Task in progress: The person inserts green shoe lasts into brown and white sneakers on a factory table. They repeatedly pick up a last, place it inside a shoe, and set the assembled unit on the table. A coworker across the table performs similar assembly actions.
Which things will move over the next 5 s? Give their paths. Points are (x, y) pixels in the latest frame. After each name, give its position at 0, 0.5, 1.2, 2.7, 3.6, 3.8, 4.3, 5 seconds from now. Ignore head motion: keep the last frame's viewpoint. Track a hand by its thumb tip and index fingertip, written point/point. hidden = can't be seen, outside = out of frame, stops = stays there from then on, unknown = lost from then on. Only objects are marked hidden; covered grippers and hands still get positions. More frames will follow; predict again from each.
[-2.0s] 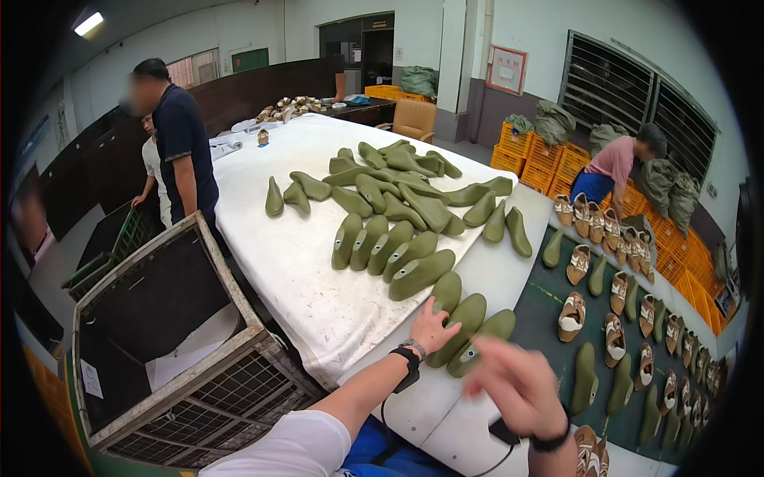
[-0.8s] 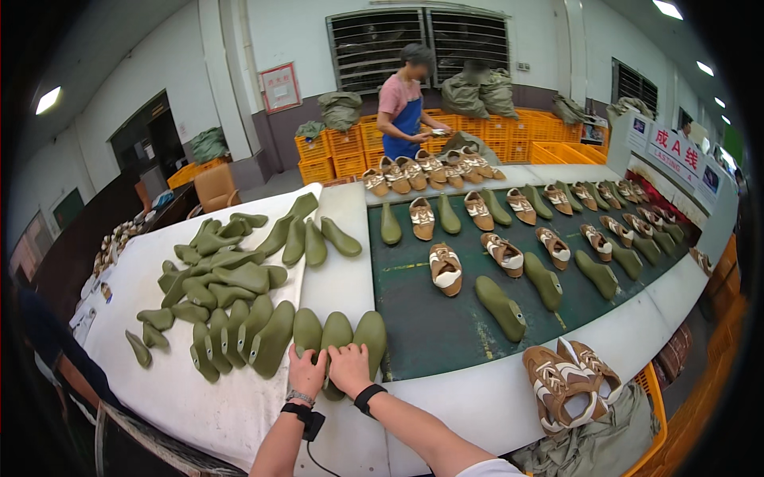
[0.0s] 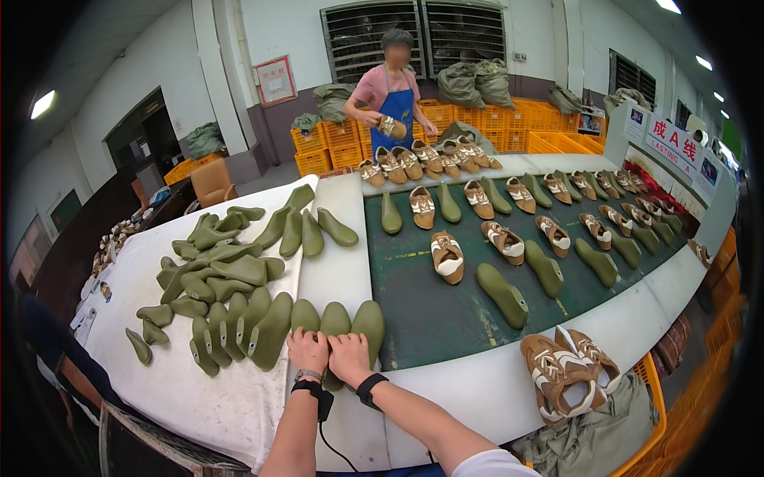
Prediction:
green shoe last: (368, 332) (368, 332) (368, 332) (368, 332) (359, 342) (365, 339) (400, 318) (432, 292)
brown and white sneaker: (390, 126) (390, 126) (333, 275) (363, 446) (302, 448) (298, 446) (313, 442) (379, 285)
left hand: (318, 335)/(313, 336) (319, 337)/(316, 337) (317, 339)/(314, 339) (353, 444)/(345, 422) (320, 432)/(301, 420) (330, 449)/(297, 431) (323, 464)/(291, 437) (370, 304)/(353, 271)
right hand: (332, 352)/(330, 341) (383, 304)/(386, 287) (356, 277)/(359, 277) (369, 433)/(351, 397) (333, 351)/(337, 329) (339, 347)/(356, 337) (407, 328)/(406, 310) (431, 315)/(433, 290)

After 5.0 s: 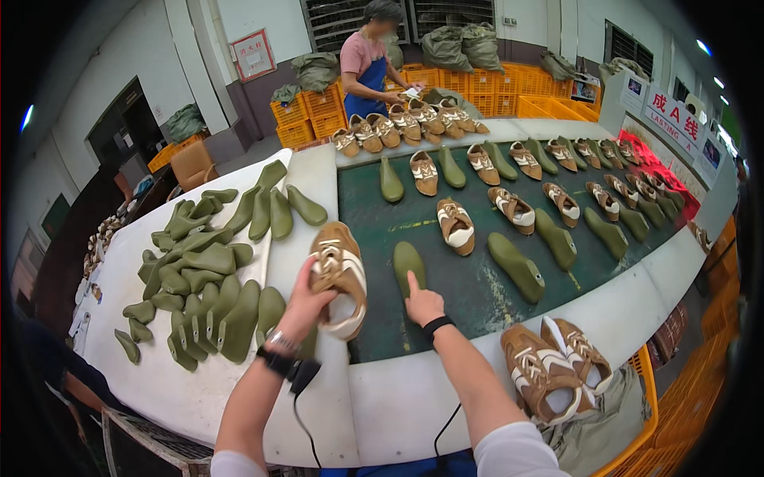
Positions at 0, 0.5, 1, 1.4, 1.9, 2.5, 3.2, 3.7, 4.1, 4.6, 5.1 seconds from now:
green shoe last: (409, 274) (412, 272) (420, 279) (425, 283) stops
brown and white sneaker: (339, 278) (373, 245) (382, 248) stops
left hand: (335, 295)/(316, 259) (372, 254)/(362, 239) (301, 337)/(294, 313) (299, 338)/(282, 318) (296, 338)/(282, 332) (284, 324)/(274, 322) (285, 325)/(280, 331) stops
right hand: (409, 299)/(411, 271) (410, 306)/(415, 276) (409, 320)/(410, 297) (460, 456)/(455, 433) (450, 426)/(451, 411) (451, 423)/(450, 409) (458, 424)/(457, 413) (460, 423)/(459, 410) unknown

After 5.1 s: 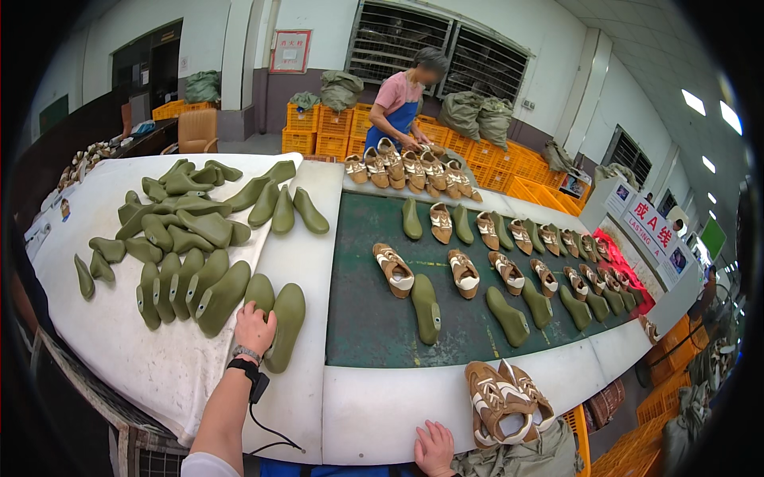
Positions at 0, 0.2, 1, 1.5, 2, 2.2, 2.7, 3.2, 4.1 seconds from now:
brown and white sneaker: hidden hidden hidden hidden (279, 229) (279, 229) (273, 252) (407, 349) (413, 399)
brown and white sneaker: hidden hidden hidden hidden (299, 221) (299, 221) (298, 237) (448, 340) (472, 417)
right hand: (419, 442)/(420, 429) (417, 442)/(420, 429) (417, 441)/(418, 427) (402, 436)/(404, 416) (324, 279)/(350, 231) (295, 281)/(324, 239) (297, 280)/(307, 255) (477, 340)/(462, 317) (437, 374)/(418, 360)

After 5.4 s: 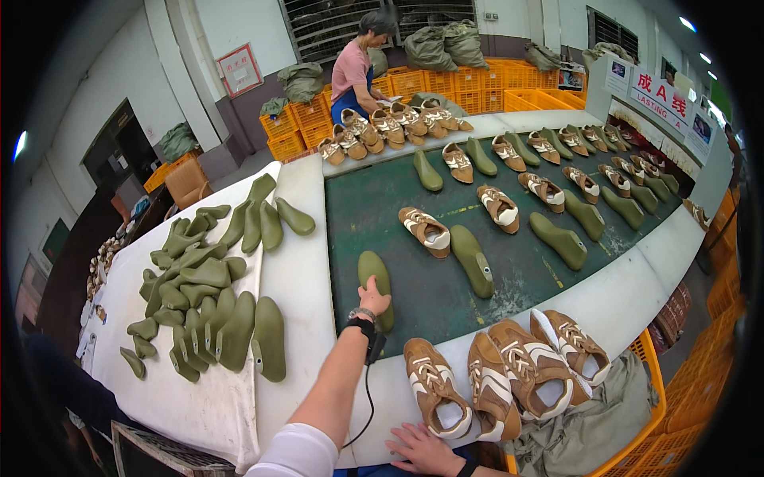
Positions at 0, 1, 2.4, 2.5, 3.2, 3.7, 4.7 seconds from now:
green shoe last: (375, 287) (401, 286) stops
brown and white sneaker: (436, 386) (436, 386) (356, 387) (357, 387) (362, 259) (384, 251) (384, 251)
brown and white sneaker: hidden hidden hidden hidden (272, 244) (272, 244) (349, 424)
brown and white sneaker: hidden hidden hidden hidden (296, 259) (295, 266) (332, 380)
left hand: (388, 299)/(374, 280) (463, 409)/(463, 398) (314, 435)/(349, 410) (311, 435)/(348, 410) (372, 278)/(359, 265) (325, 272)/(308, 246) (350, 444)/(328, 418)
right hand: (395, 463)/(390, 442) (417, 445)/(416, 425) (426, 437)/(425, 417) (431, 439)/(430, 420) (436, 435)/(439, 422) (437, 439)/(438, 426) (370, 427)/(369, 397)

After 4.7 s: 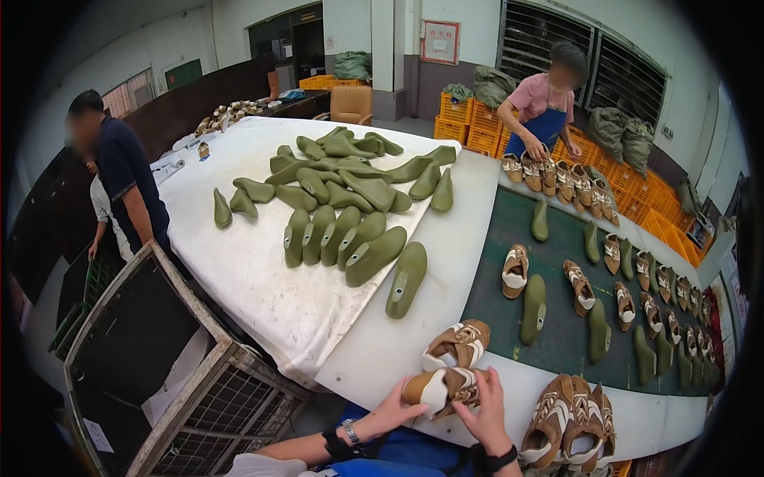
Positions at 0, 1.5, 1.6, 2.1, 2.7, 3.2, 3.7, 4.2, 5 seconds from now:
green shoe last: (406, 279) (406, 279) (406, 279) (406, 279) (406, 279) (407, 280) (401, 286) (411, 314) (433, 318)
brown and white sneaker: (442, 390) (530, 409) stops
brown and white sneaker: (457, 346) (486, 394) (486, 394) (493, 393) (493, 393) (498, 390) (501, 391) (506, 392) (519, 391)
left hand: (428, 408)/(415, 375) (441, 438)/(456, 413) (427, 440)/(441, 416) (385, 445)/(391, 422) (389, 434)/(399, 411) (400, 287)/(401, 259) (393, 286)/(395, 269) (399, 324)/(402, 303) (397, 363)/(404, 326)
right hand: (457, 402)/(477, 376) (491, 435)/(492, 421) (474, 434)/(471, 419) unknown

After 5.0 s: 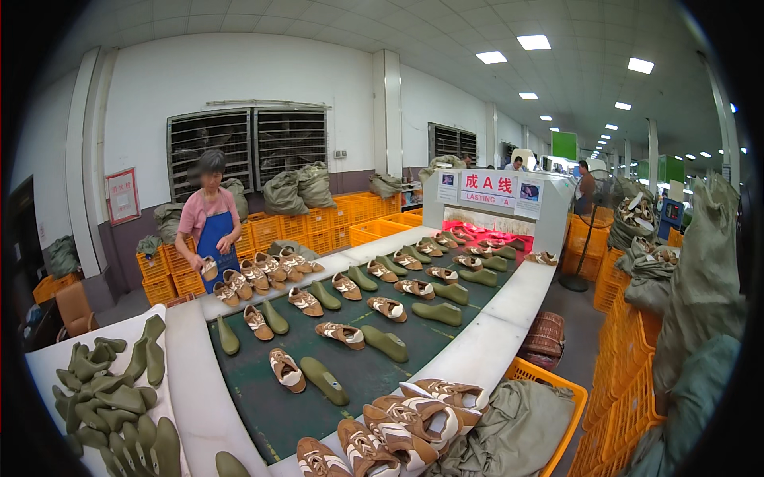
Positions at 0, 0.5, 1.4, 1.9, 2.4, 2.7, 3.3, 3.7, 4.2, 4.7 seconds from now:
green shoe last: (234, 467) outside (277, 411) stops
brown and white sneaker: (320, 460) (320, 460) (320, 460) outside outside outside (247, 443) (243, 387) stops
left hand: outside outside (295, 460)/(284, 445) outside outside outside outside/(251, 470) (251, 409)/(243, 399) (174, 444)/(152, 426) (168, 453)/(156, 451)

